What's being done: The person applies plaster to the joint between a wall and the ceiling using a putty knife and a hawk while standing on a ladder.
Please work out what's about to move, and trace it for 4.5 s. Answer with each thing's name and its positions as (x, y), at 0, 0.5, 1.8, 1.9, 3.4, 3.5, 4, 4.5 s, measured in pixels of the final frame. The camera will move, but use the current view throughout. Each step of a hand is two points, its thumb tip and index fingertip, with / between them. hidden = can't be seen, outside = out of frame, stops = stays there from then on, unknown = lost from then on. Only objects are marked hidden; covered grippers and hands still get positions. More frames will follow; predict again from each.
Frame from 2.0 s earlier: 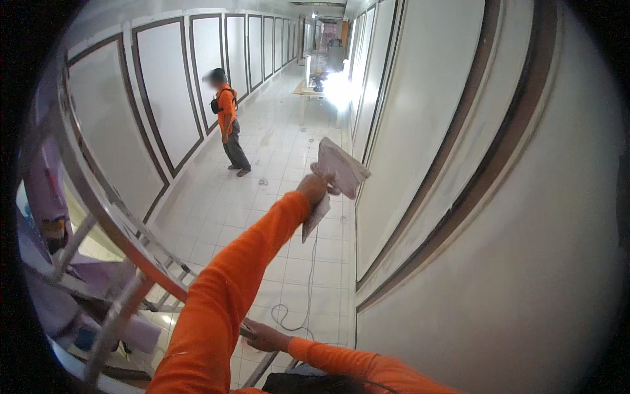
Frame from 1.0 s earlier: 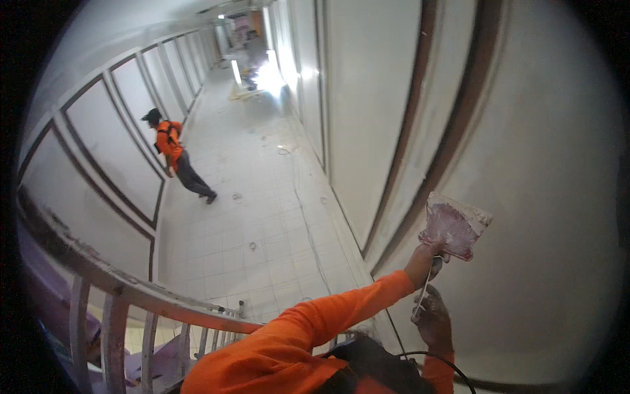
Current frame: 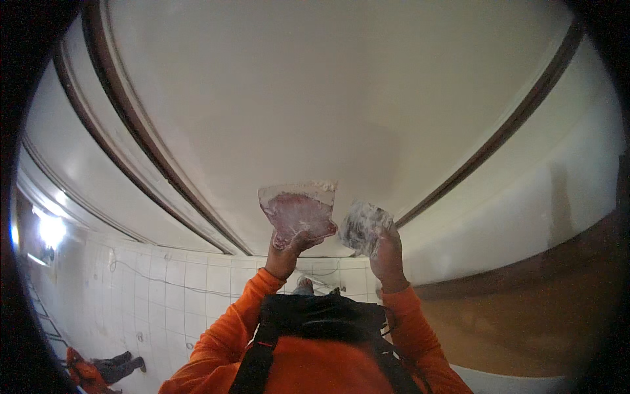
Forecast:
wide pink plastic putty scraper: (298, 211) (315, 239) (332, 224) (330, 224) (342, 222) (341, 224) (339, 216) (359, 214)
plaster-covered square metal scraper: (364, 228) (368, 228) (363, 230) (361, 230) (389, 215) (385, 216) stops
left hand: (305, 232)/(303, 217) (316, 266)/(319, 258) (310, 247)/(329, 222) (310, 245)/(329, 220) (339, 244)/(341, 233) (340, 246)/(342, 237) (336, 241)/(338, 230) (353, 233)/(356, 216)
right hand: (375, 229)/(372, 213) (385, 226)/(376, 213) (368, 231)/(366, 225) (369, 231)/(366, 226) (403, 214)/(395, 207) (399, 213)/(390, 207) (394, 210)/(387, 205) (393, 210)/(386, 204)

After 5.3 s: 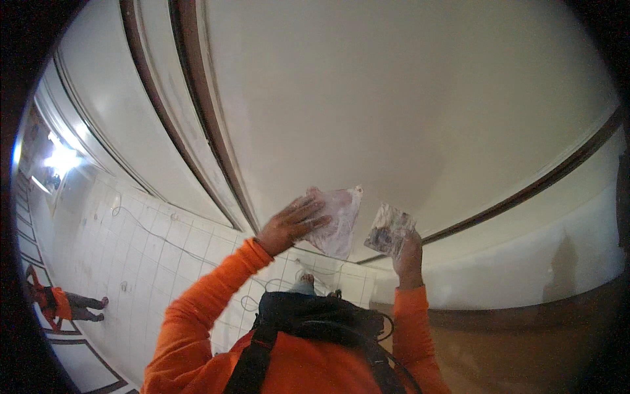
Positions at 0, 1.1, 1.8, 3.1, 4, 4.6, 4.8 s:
wide pink plastic putty scraper: (335, 221) (343, 235) (289, 242) (334, 212) (381, 197) (413, 234) (404, 214)
plaster-covered square metal scraper: (390, 230) (386, 221) (371, 243) (362, 224) (354, 235) (373, 199) (374, 190)
left hand: (310, 229)/(330, 216) (309, 262)/(333, 255) (281, 242)/(286, 243) (343, 242)/(347, 231) (331, 240)/(340, 228) (364, 212)/(370, 206) (366, 202)/(375, 200)
right hand: (408, 226)/(398, 217) (386, 235)/(388, 216) (380, 240)/(366, 230) (377, 241)/(367, 226) (378, 223)/(377, 214) (407, 245)/(409, 242) (408, 233)/(413, 218)

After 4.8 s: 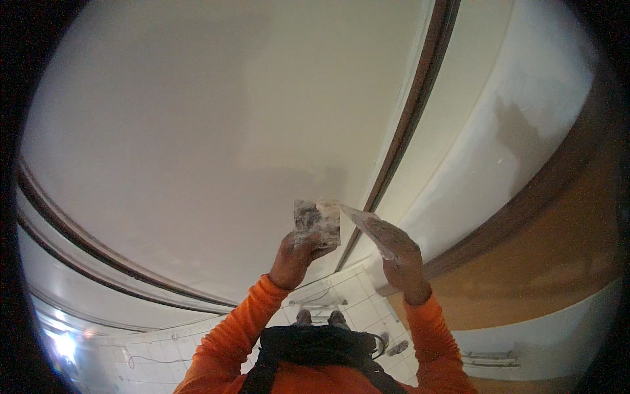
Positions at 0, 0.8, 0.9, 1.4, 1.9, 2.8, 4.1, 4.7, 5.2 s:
wide pink plastic putty scraper: (365, 227) (390, 223) (407, 182) outside outside outside outside hidden hidden
plaster-covered square metal scraper: (317, 224) (315, 214) (315, 211) (259, 144) (223, 154) (214, 145) (206, 155) (220, 147) (217, 144)
left hand: (319, 242)/(326, 232) (318, 229)/(322, 218) (319, 224)/(322, 215) (258, 168)/(262, 167) (219, 182)/(221, 173) (196, 170)/(194, 155) (196, 181)/(190, 173) (200, 173)/(195, 163) (199, 169)/(201, 156)
right hand: (383, 241)/(378, 224) (398, 221)/(386, 212) (433, 181)/(418, 174) outside outside unknown

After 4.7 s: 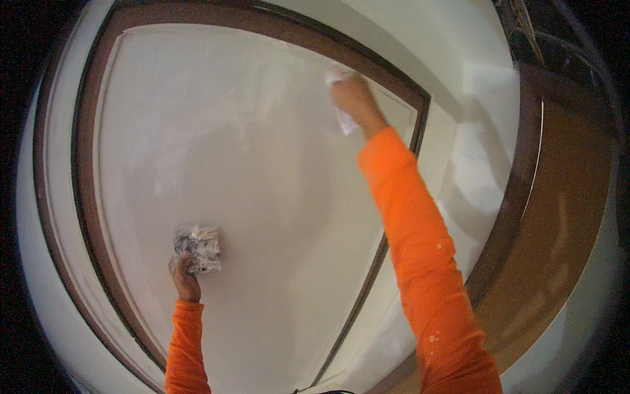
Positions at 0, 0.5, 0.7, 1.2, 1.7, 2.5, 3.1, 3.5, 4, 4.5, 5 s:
wide pink plastic putty scraper: (342, 101) (346, 105) (342, 91) (409, 129) (300, 78) (325, 86) (383, 118) (270, 67) (318, 92) (330, 87) (394, 121)
right hand: (336, 89)/(336, 83) (335, 121)/(337, 94) (330, 112)/(330, 85) (401, 132)/(402, 118) (285, 58)/(291, 59) (312, 100)/(309, 75) (378, 108)/(380, 101) (262, 64)/(271, 61) (310, 106)/(301, 76) (320, 101)/(313, 75) (387, 111)/(387, 108)

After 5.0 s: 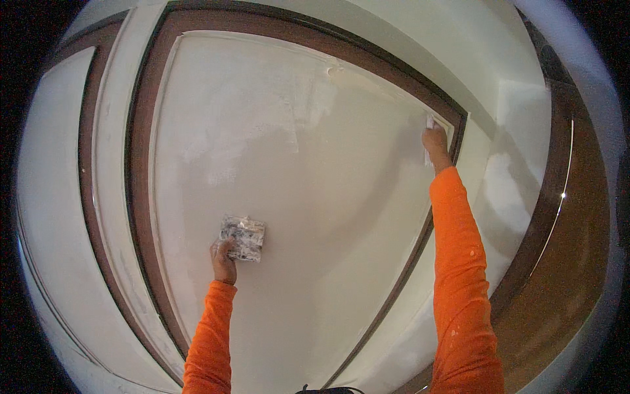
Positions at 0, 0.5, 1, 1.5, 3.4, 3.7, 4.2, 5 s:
wide pink plastic putty scraper: (431, 139) (279, 77) (368, 106) (422, 139) (361, 150) (318, 97) (386, 182) (400, 146)
left hand: (225, 242)/(229, 240) (223, 240)/(225, 236) (227, 240)/(231, 236) (221, 240)/(224, 240) (231, 249)/(228, 243) (231, 249)/(228, 241) (217, 249)/(220, 243) (222, 246)/(222, 225)
right hand: (424, 129)/(425, 125) (273, 62)/(279, 62) (373, 121)/(366, 100) (421, 135)/(423, 131) (368, 146)/(372, 131) (309, 93)/(315, 81) (402, 183)/(402, 171) (393, 163)/(392, 140)

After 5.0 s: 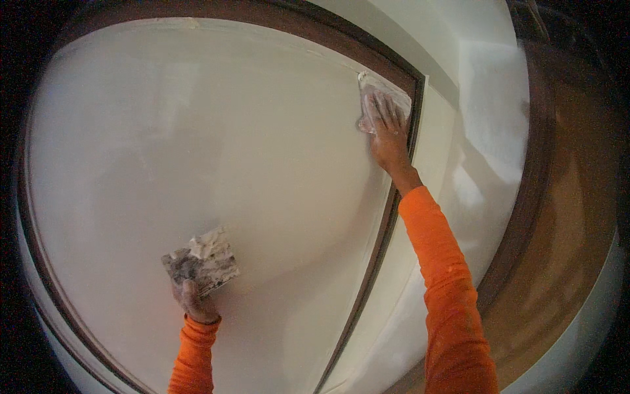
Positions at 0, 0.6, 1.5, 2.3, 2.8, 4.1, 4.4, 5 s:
wide pink plastic putty scraper: (382, 102) (403, 117) (372, 108) (393, 115) (398, 132) (392, 120) (390, 118) (407, 127)
plaster-covered square metal scraper: (201, 262) (198, 265) (213, 267) (212, 275) (215, 287) (219, 282) stops
left hand: (184, 281)/(178, 251) (187, 286)/(179, 256) (192, 278)/(204, 253) (213, 298)/(200, 277) (219, 306)/(206, 284) (217, 299)/(211, 283) (212, 297)/(214, 281) (220, 295)/(219, 281)
right hand: (376, 125)/(372, 96) (405, 104)/(403, 112) (370, 127)/(376, 100) (397, 90)/(395, 107) (400, 117)/(397, 123) (395, 99)/(393, 105) (387, 102)/(387, 103) (416, 100)/(409, 112)

